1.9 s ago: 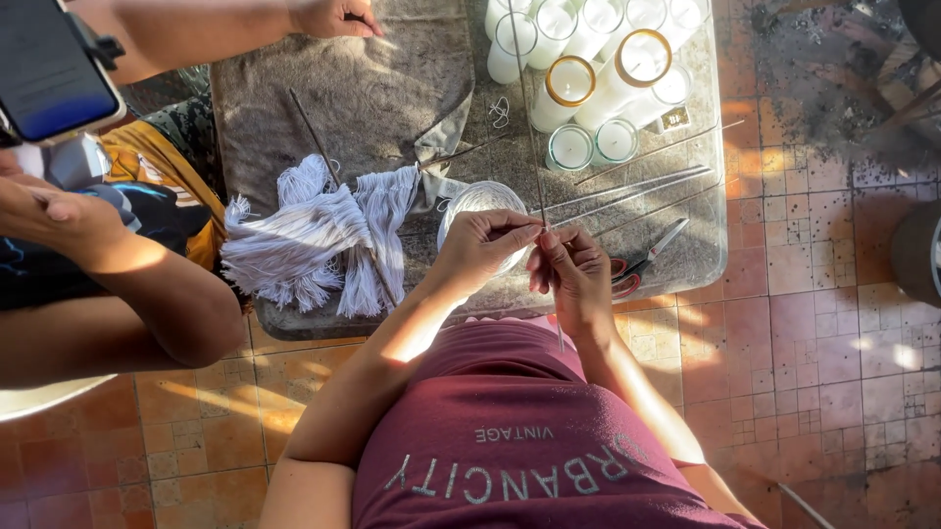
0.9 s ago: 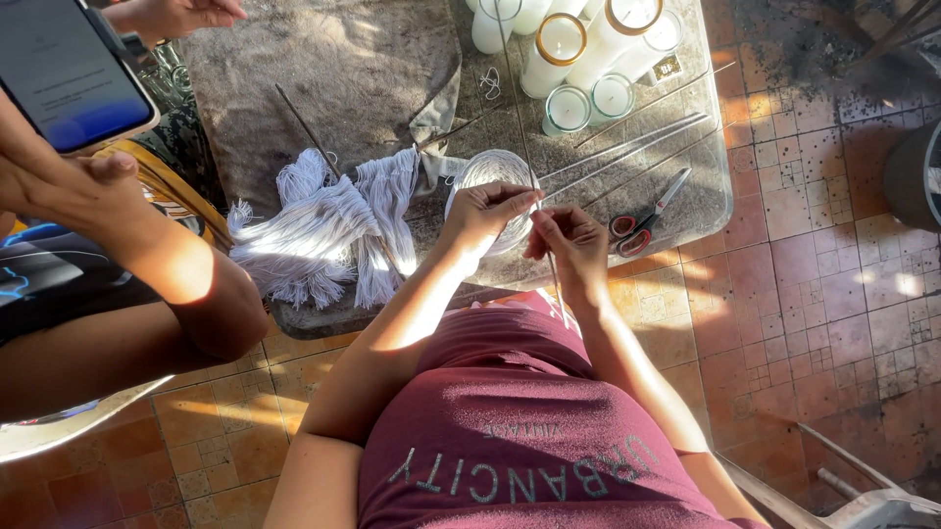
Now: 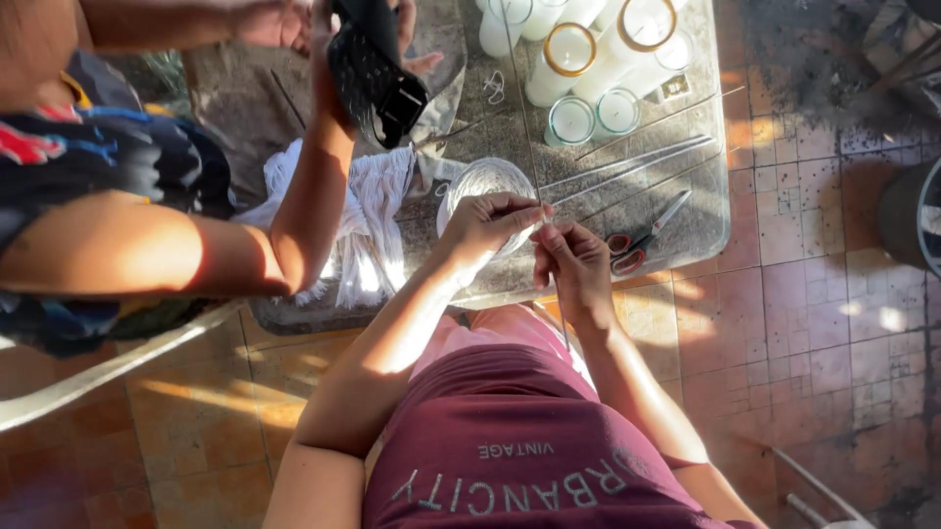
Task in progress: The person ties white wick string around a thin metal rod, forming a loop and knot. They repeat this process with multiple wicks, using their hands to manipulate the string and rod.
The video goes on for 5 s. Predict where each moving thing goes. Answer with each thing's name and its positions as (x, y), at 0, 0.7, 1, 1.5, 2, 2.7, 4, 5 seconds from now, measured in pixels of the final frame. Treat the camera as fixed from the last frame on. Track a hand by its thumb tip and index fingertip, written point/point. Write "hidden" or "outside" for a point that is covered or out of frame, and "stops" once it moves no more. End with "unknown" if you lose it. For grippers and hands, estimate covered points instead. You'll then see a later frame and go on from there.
thin rod partly wrapped in white string: (537, 188) (522, 181) (526, 201) (525, 246) (528, 254) (513, 238) stops
white wick string: (544, 215) (523, 207) (529, 217) (527, 260) (531, 267) (519, 261) stops
left hand: (545, 212)/(544, 207) (519, 205)/(524, 204) (517, 216)/(523, 211) (522, 267)/(525, 266) (534, 269)/(536, 261) (514, 260)/(514, 252) stops
right hand: (546, 228)/(537, 241) (520, 220)/(519, 220) (535, 230)/(519, 244) (527, 262)/(530, 263) (541, 262)/(536, 281) (512, 270)/(519, 264) (527, 264)/(518, 260) (527, 263)/(519, 270)

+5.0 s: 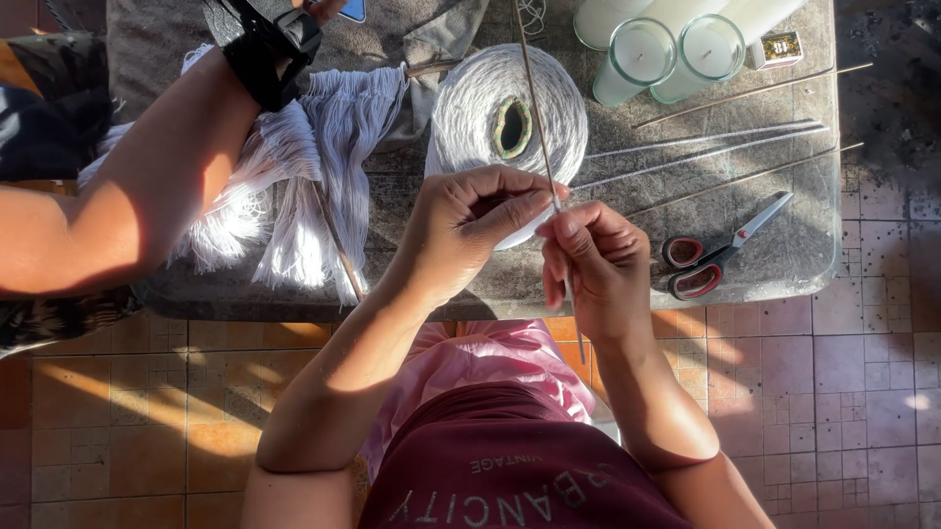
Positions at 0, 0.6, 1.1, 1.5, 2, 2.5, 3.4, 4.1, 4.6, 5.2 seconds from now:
thin rod partly wrapped in white string: (548, 169) (552, 116) (608, 109) outside outside outside outside outside outside outside
white wick string: (556, 207) (561, 162) (622, 150) (721, 30) outside outside (667, 13) outside outside outside
left hand: (556, 189)/(559, 183) (567, 135)/(569, 140) (652, 102)/(650, 98) outside unknown
right hand: (566, 219)/(546, 234) (574, 183)/(547, 210) (636, 154)/(596, 204) (729, 95)/(641, 164) outside/(642, 96) (694, 8)/(628, 122) (691, 38)/(633, 121) (729, 50)/(660, 159) (716, 19)/(669, 79) outside/(656, 79)

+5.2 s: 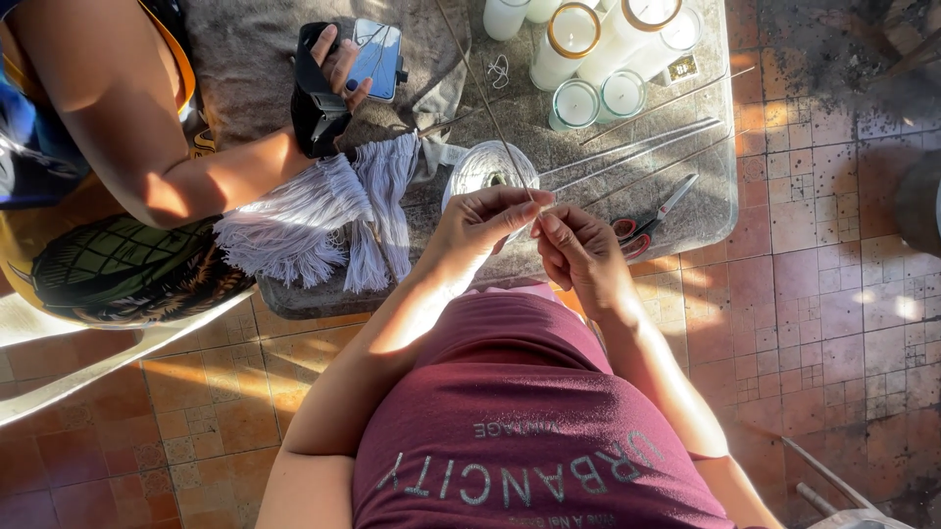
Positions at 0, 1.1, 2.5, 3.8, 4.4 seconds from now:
left hand: (540, 211)/(540, 210) (531, 213)/(541, 185) (542, 196)/(531, 196) (533, 201)/(524, 205) (529, 195)/(526, 191)
right hand: (549, 216)/(537, 234) (547, 232)/(535, 260) (533, 209)/(526, 229) (538, 218)/(530, 225) (532, 210)/(522, 217)

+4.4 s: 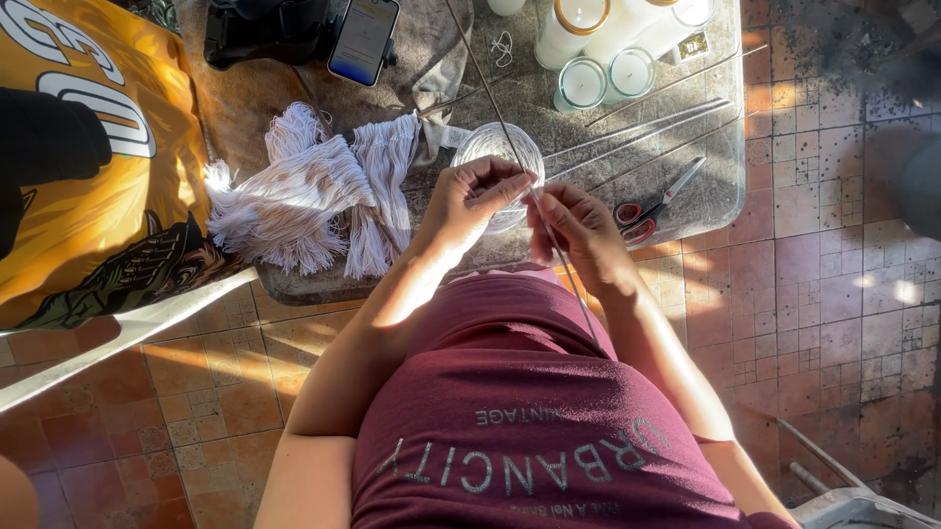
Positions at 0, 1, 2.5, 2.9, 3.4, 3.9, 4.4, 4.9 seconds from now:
thin rod partly wrapped in white string: (525, 173) (526, 174) (536, 161) (526, 145) (525, 175) (524, 209) (517, 234) (512, 249)
white wick string: (532, 191) (538, 199) (546, 178) (535, 166) (528, 187) (529, 219) (527, 250) (524, 264)
left hand: (536, 180)/(532, 176) (552, 189)/(534, 190) (547, 165)/(546, 160) (535, 158)/(535, 156) (521, 186)/(525, 177) (524, 216)/(528, 213) (531, 246)/(533, 244) (526, 264)/(527, 258)
right hand: (539, 196)/(527, 203) (547, 198)/(534, 228) (552, 187)/(544, 204) (547, 178)/(533, 192) (537, 193)/(525, 222) (538, 221)/(528, 235) (536, 248)/(528, 267) (536, 265)/(532, 287)

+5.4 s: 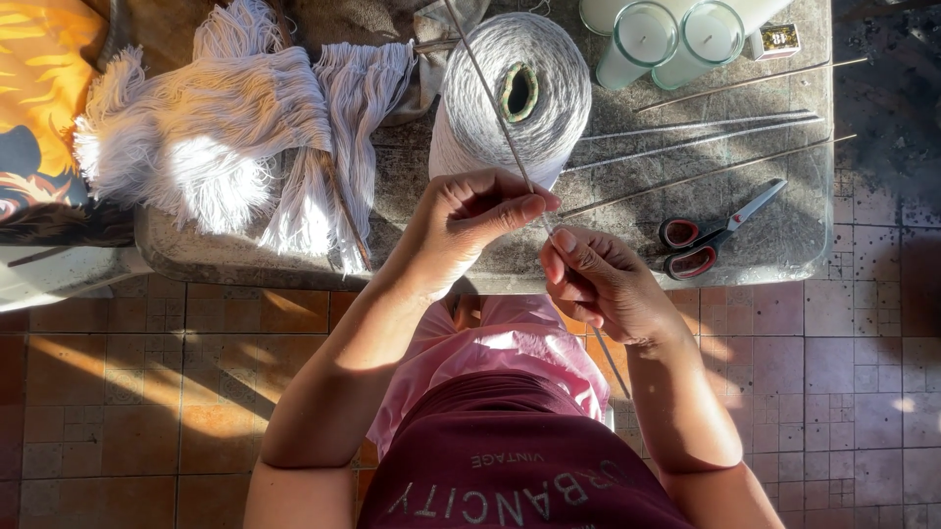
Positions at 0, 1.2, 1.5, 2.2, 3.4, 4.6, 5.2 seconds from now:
thin rod partly wrapped in white string: (531, 188) (527, 166) (522, 168) (525, 171) (524, 170) (532, 160) (489, 155)
white wick string: (545, 220) (559, 210) (559, 215) (565, 216) (552, 193) (560, 194) (538, 205)
left hand: (549, 199)/(554, 190) (566, 201)/(552, 197) (567, 203)/(558, 197) (573, 212)/(563, 201) (548, 198)/(545, 186) (565, 183)/(570, 168) (547, 195)/(529, 202)
right hand: (561, 236)/(551, 279) (568, 217)/(551, 240) (571, 223)/(555, 253) (582, 222)/(569, 260) (569, 201)/(579, 205) (575, 196)/(558, 223) (546, 206)/(533, 241)

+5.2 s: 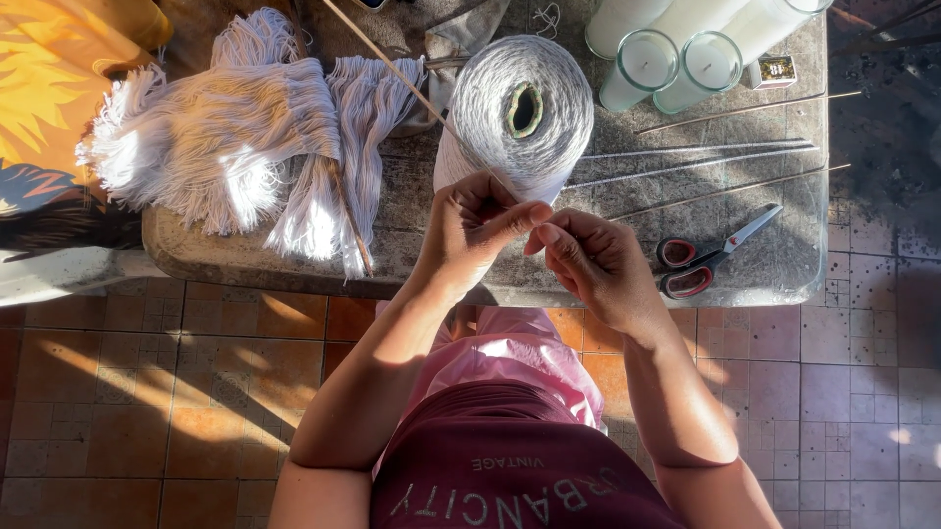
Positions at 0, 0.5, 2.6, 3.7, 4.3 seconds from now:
thin rod partly wrapped in white string: (493, 169) (515, 172) (899, 433) (544, 201) (548, 212)
white wick string: (538, 219) (545, 207) (704, 369) (552, 228) (553, 227)
left hand: (547, 210)/(529, 215) (553, 208)/(555, 202) (628, 203)/(633, 213) (552, 225)/(558, 212) (554, 224)/(553, 212)
right hand: (546, 220)/(532, 254) (556, 214)/(540, 238) (923, 313)/(937, 298) (555, 240)/(552, 247) (565, 227)/(550, 253)

